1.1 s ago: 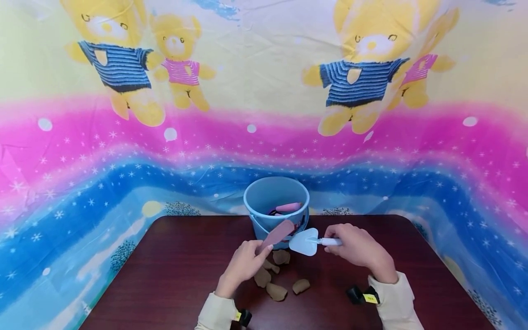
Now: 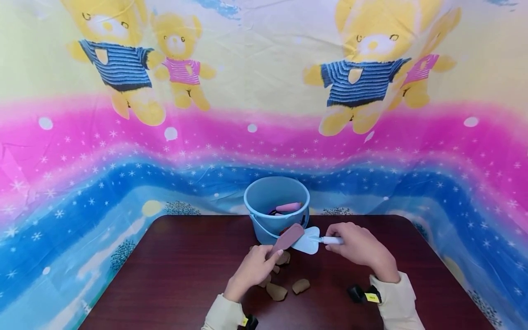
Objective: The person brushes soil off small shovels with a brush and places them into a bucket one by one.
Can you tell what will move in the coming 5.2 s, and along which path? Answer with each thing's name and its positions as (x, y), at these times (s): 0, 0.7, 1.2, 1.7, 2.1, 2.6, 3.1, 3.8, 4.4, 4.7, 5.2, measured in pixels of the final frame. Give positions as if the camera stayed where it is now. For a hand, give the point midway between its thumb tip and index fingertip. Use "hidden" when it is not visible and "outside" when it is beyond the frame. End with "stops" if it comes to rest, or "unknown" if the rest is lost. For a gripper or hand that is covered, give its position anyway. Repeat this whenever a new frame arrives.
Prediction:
pink brush: (286, 239) (299, 239) (297, 240) (285, 231) (277, 226) (289, 235) (274, 229) (268, 227) (241, 239) (235, 254) (240, 268)
small light blue shovel: (315, 240) (316, 241) (316, 239) (317, 230) (313, 229) (308, 235) (310, 230) (312, 223) (307, 197) (295, 191) (281, 196)
left hand: (284, 258) (295, 263) (293, 263) (282, 254) (275, 250) (284, 258) (273, 250) (265, 247) (238, 258) (230, 268) (231, 279)
right hand: (330, 247) (324, 247) (327, 246) (330, 238) (325, 237) (316, 240) (322, 237) (328, 232) (321, 204) (306, 197) (291, 200)

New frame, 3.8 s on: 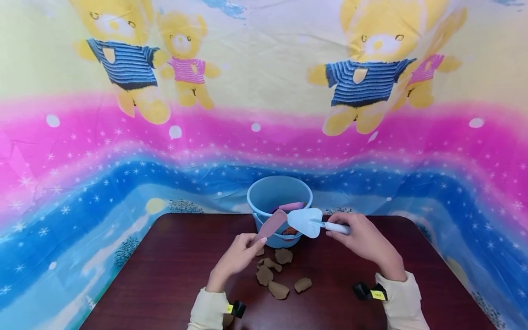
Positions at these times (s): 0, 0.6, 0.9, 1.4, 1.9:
pink brush: (271, 225) (244, 238) (238, 253) (243, 267) (237, 266)
small light blue shovel: (315, 223) (310, 196) (298, 190) (284, 196) (280, 204)
left hand: (268, 246) (241, 256) (233, 267) (234, 278) (227, 276)
right hand: (331, 231) (324, 204) (309, 196) (294, 199) (290, 201)

